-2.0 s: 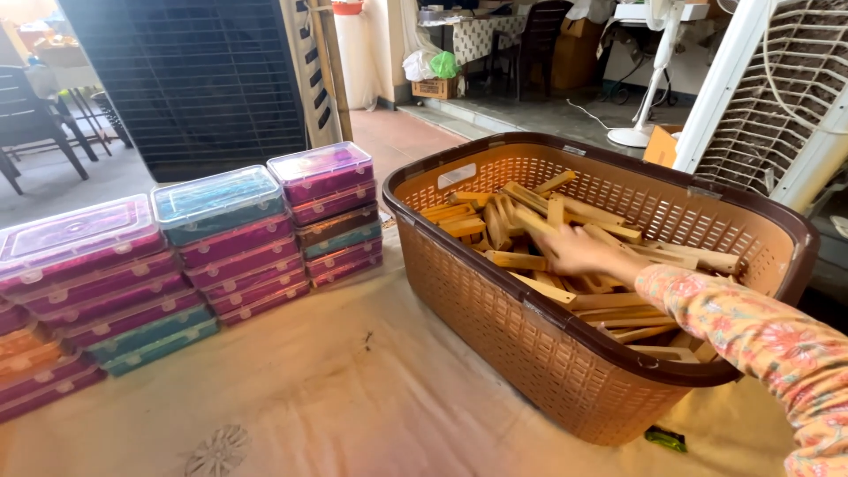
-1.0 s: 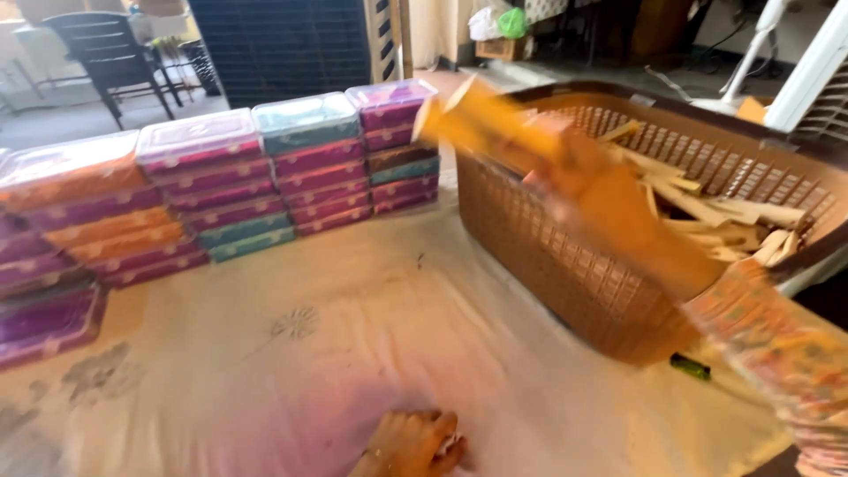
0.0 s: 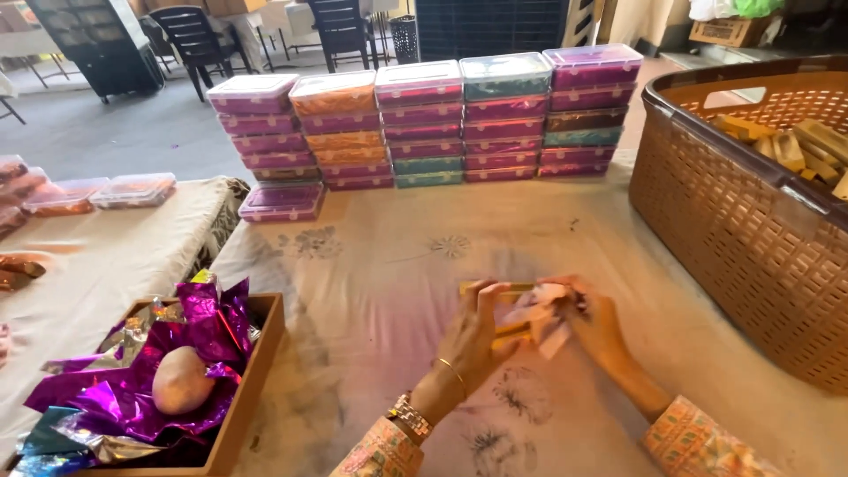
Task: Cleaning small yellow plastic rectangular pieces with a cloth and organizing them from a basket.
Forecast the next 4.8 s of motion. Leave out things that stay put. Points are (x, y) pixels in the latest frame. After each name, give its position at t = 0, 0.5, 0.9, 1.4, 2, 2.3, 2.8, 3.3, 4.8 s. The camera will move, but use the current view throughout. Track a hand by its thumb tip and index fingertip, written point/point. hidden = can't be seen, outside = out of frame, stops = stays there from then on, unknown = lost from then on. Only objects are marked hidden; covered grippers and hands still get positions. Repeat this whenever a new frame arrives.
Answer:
yellow slotted rectangular piece: (519, 331) (492, 336) (486, 330) (496, 324) stops
small pale pink cloth: (546, 318) (505, 327) (482, 329) (474, 332) (474, 339) (478, 325) (473, 319) (476, 319) (464, 338)
left hand: (513, 342)/(500, 288) (462, 358)/(460, 304) (463, 357)/(455, 296) (466, 358)/(460, 297) (465, 361)/(462, 303) outside/(622, 467) unknown
right hand: (559, 303)/(545, 282) (507, 339)/(496, 317) (493, 351)/(481, 338) (487, 356)/(472, 344) (481, 359)/(464, 332) (487, 345)/(474, 331) (488, 344)/(473, 330) (489, 346)/(477, 334) (482, 366)/(464, 348)

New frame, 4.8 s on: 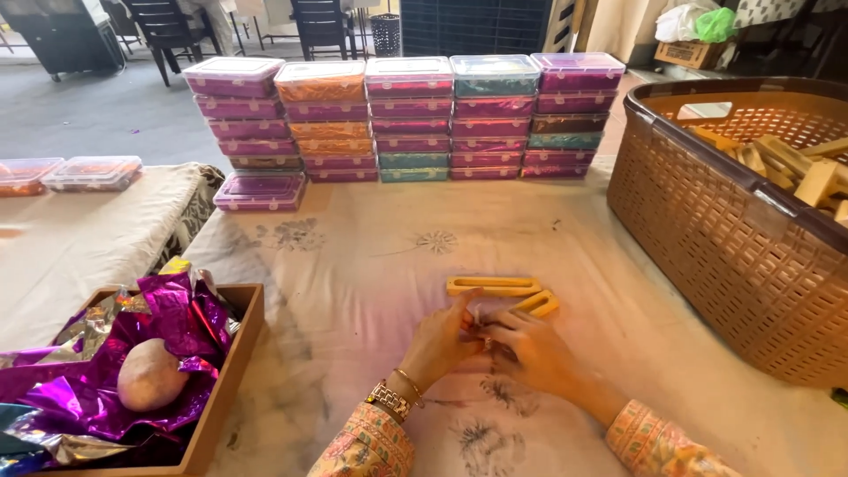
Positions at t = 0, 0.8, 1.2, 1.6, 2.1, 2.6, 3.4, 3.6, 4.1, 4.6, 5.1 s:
small pale pink cloth: (485, 322) (532, 301) (533, 300) (489, 325) (479, 328) (474, 327) (523, 300) (481, 325) (480, 328) (484, 324) (493, 318)
right hand: (500, 350)/(485, 331) (528, 321)/(522, 306) (539, 308)/(533, 287) (511, 338)/(496, 324) (504, 342)/(486, 330) (501, 342)/(484, 330) (528, 321)/(519, 309) (499, 346)/(482, 325) (499, 347)/(484, 332) (509, 344)/(494, 330) (509, 337)/(496, 324)

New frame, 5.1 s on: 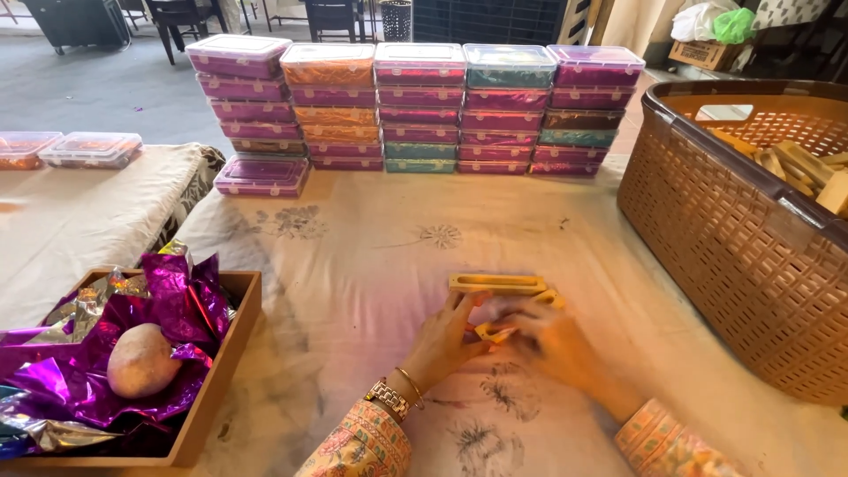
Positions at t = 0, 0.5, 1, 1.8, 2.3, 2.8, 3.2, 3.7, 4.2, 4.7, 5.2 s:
small pale pink cloth: (500, 319) (519, 317) (530, 304) (490, 325) (487, 327) (505, 320) (536, 298) (537, 296) (533, 296) (534, 301) (490, 336)
right hand: (515, 340)/(502, 326) (523, 335)/(507, 318) (536, 328)/(519, 311) (513, 335)/(493, 299) (504, 343)/(486, 305) (515, 336)/(503, 320) (538, 320)/(529, 306) (544, 316)/(533, 301) (540, 314)/(532, 300) (541, 320)/(525, 300) (504, 349)/(484, 329)

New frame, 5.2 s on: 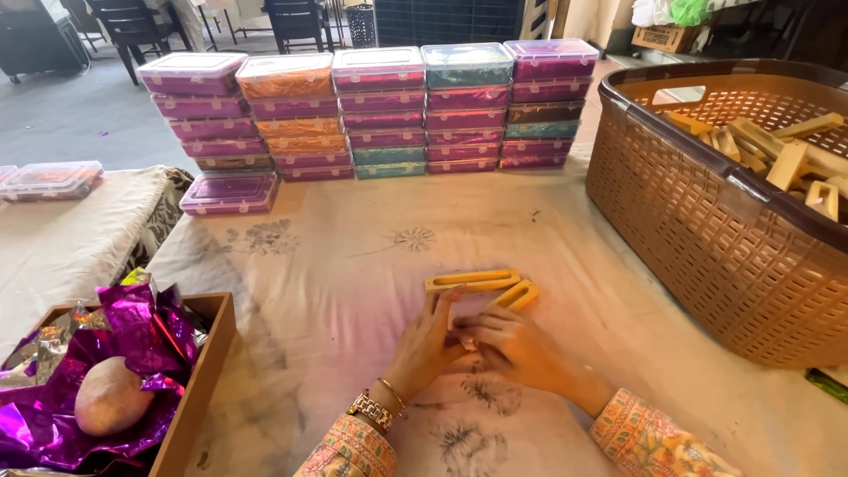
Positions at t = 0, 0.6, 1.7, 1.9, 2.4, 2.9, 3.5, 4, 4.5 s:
small pale pink cloth: (465, 334) (467, 322) (470, 327) (507, 290) (502, 292) (491, 311) (508, 302) (493, 311) (472, 330)
right hand: (480, 346)/(458, 328) (481, 346)/(465, 331) (486, 334)/(468, 320) (514, 308)/(500, 289) (513, 310)/(495, 291) (499, 331)/(482, 320) (511, 324)/(500, 313) (502, 329)/(484, 309) (487, 345)/(474, 333)

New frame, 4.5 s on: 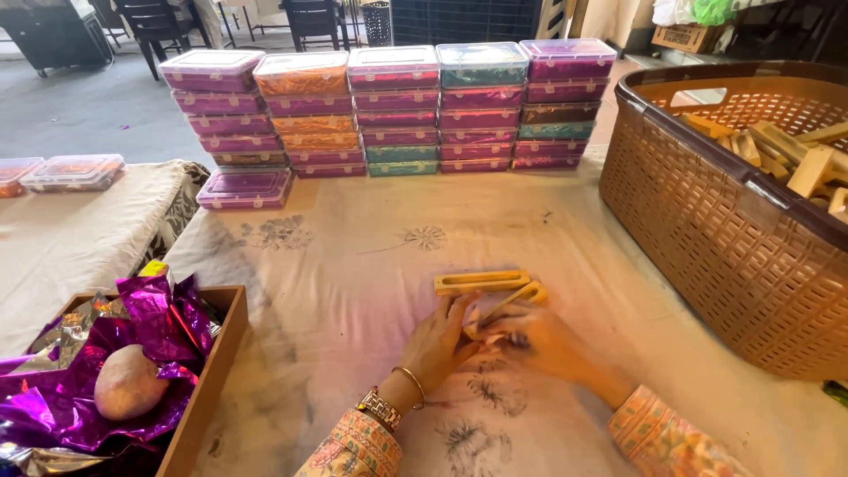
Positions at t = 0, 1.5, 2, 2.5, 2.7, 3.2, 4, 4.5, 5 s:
small pale pink cloth: (484, 330) (517, 291) (498, 308) (497, 309) (492, 305) (519, 289) (490, 320) (512, 298) (520, 299)
right hand: (499, 345)/(486, 333) (527, 315)/(518, 298) (512, 328)/(499, 313) (511, 331)/(496, 314) (509, 327)/(498, 313) (528, 316)/(516, 302) (508, 337)/(496, 325) (523, 316)/(508, 298) (534, 314)/(518, 299)

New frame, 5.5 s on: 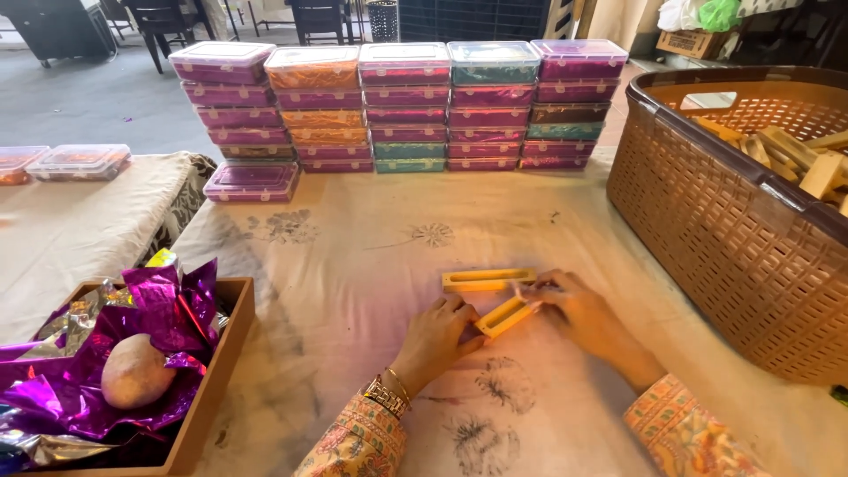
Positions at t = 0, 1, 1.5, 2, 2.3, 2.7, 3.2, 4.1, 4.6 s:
small pale pink cloth: (526, 293) (518, 300) (524, 295) (518, 295) (498, 319) (529, 287) (538, 289) (520, 290) (532, 288)
right hand: (542, 312)/(521, 294) (534, 318)/(519, 308) (536, 314)/(518, 301) (533, 314)/(516, 300) (512, 333)/(503, 323) (540, 307)/(528, 294) (542, 308)/(529, 292) (531, 310)/(520, 293) (538, 313)/(530, 303)

